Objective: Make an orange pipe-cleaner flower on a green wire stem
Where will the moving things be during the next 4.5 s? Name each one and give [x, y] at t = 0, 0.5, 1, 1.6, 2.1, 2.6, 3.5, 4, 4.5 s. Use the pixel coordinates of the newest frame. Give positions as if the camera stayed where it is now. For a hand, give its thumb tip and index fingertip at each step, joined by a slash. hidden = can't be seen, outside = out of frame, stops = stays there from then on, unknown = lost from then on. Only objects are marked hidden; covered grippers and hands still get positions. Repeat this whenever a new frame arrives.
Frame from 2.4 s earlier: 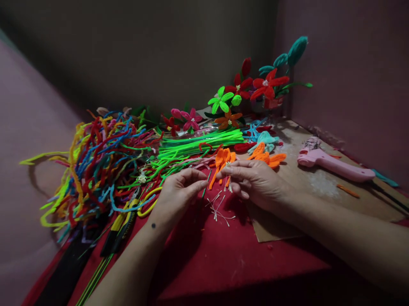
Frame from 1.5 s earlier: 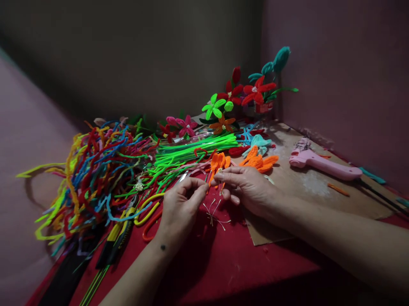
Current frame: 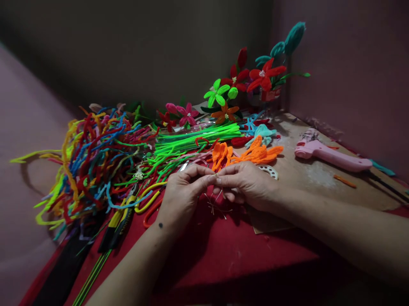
bunch of white flower stamens: [217, 181] [223, 170] [225, 166] [220, 173] [221, 174] [224, 170] [222, 170] [220, 172] [219, 177]
left hand: [216, 176]/[217, 178] [217, 194]/[217, 199] [212, 187]/[211, 195] [216, 175]/[211, 185] [222, 178]/[218, 186] [219, 190]/[220, 190] [215, 174]/[213, 179] [218, 175]/[217, 181] [219, 175]/[217, 175]
right hand: [213, 181]/[215, 188] [218, 165]/[219, 173] [222, 160]/[224, 167] [216, 171]/[218, 175] [216, 171]/[219, 176] [220, 164]/[222, 168] [219, 166]/[218, 171] [216, 170]/[218, 174] [216, 173]/[220, 181]

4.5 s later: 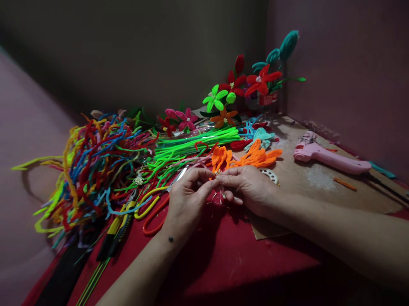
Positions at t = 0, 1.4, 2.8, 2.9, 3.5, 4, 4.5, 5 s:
bunch of white flower stamens: [218, 182] [214, 196] [225, 170] [223, 174] [216, 181] [215, 182] [216, 185] [225, 170]
left hand: [219, 180]/[216, 180] [217, 191]/[216, 192] [212, 180]/[207, 189] [211, 178]/[208, 187] [213, 179]/[210, 176] [213, 177]/[209, 175] [209, 176]/[205, 172] [219, 193]/[216, 199]
right hand: [216, 178]/[219, 186] [215, 200]/[215, 205] [221, 166]/[222, 173] [219, 172]/[219, 178] [215, 183]/[217, 191] [213, 186]/[215, 192] [212, 187]/[214, 192] [220, 168]/[223, 174]

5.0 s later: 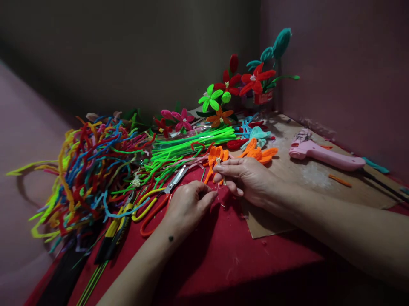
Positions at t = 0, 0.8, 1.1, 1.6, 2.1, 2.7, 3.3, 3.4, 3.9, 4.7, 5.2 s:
bunch of white flower stamens: [220, 170] [221, 169] [220, 169] [220, 170] [220, 170] [220, 170] [220, 170] [221, 170] [221, 169] [221, 168] [214, 176]
left hand: [216, 193]/[213, 199] [209, 196]/[209, 202] [210, 201]/[210, 208] [206, 201]/[208, 206] [204, 201]/[206, 205] [212, 198]/[213, 201] [212, 198]/[213, 201] [212, 198]/[212, 203] [209, 198]/[210, 202] [207, 194]/[205, 201] [205, 180]/[206, 184]
right hand: [216, 168]/[218, 174] [216, 167]/[218, 172] [216, 168]/[218, 173] [216, 168]/[218, 172] [215, 169]/[217, 173] [216, 170]/[218, 175] [215, 169]/[219, 175] [215, 169]/[219, 175] [215, 168]/[218, 175] [216, 166]/[218, 172] [210, 175]/[212, 180]

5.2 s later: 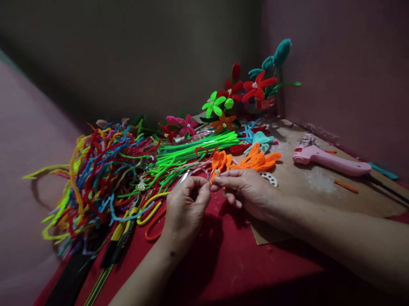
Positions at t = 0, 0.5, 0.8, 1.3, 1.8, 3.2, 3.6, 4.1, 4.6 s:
bunch of white flower stamens: [218, 180] [216, 182] [217, 184] [213, 196] [214, 199] [197, 242] [196, 245] [188, 223] [196, 212]
left hand: [209, 185]/[210, 189] [213, 190]/[216, 191] [213, 186]/[212, 185] [215, 194]/[217, 193] [212, 188]/[214, 190] [191, 180]/[191, 178] [212, 189]/[212, 188] [233, 157]/[236, 161] [226, 147]/[228, 149]
right hand: [214, 180]/[216, 184] [213, 182]/[212, 185] [213, 182]/[215, 190] [210, 198]/[213, 208] [210, 196]/[207, 206] [201, 251]/[201, 247] [201, 252]/[199, 247] [195, 236]/[192, 232] [202, 220]/[199, 220]

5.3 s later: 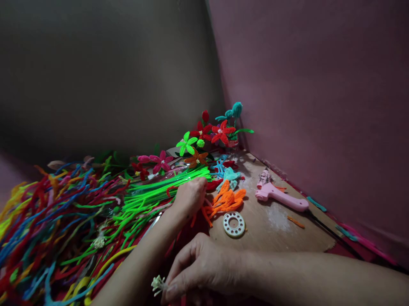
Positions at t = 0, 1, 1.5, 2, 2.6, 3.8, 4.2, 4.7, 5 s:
bunch of white flower stamens: [160, 286] hidden hidden hidden [166, 221] [170, 254] [170, 253] [170, 260] [169, 263]
left hand: [205, 187]/[208, 191] [214, 160]/[216, 159] [229, 185]/[230, 184] [201, 245]/[203, 239] [130, 273]/[134, 260] [110, 253]/[115, 254] [150, 223]/[162, 209] [152, 206]/[157, 198] [153, 229]/[154, 230]

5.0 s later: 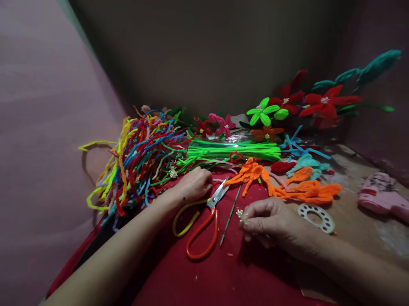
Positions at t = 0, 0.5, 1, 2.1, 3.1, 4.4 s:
bunch of white flower stamens: [242, 218] [241, 221] [237, 246] [236, 249] [236, 247] [249, 195]
bunch of orange pipe-cleaner petals: [252, 172] [252, 172] [257, 168] [249, 151] [247, 161] [252, 161]
left hand: [211, 183]/[211, 185] [205, 169]/[205, 171] [250, 167]/[253, 164] [251, 155]/[248, 155] [242, 162]/[245, 165] [241, 174]/[238, 172]
right hand: [242, 225]/[243, 232] [242, 229]/[244, 235] [242, 254]/[238, 253] [243, 256]/[235, 253] [244, 255]/[237, 253] [251, 205]/[249, 210]

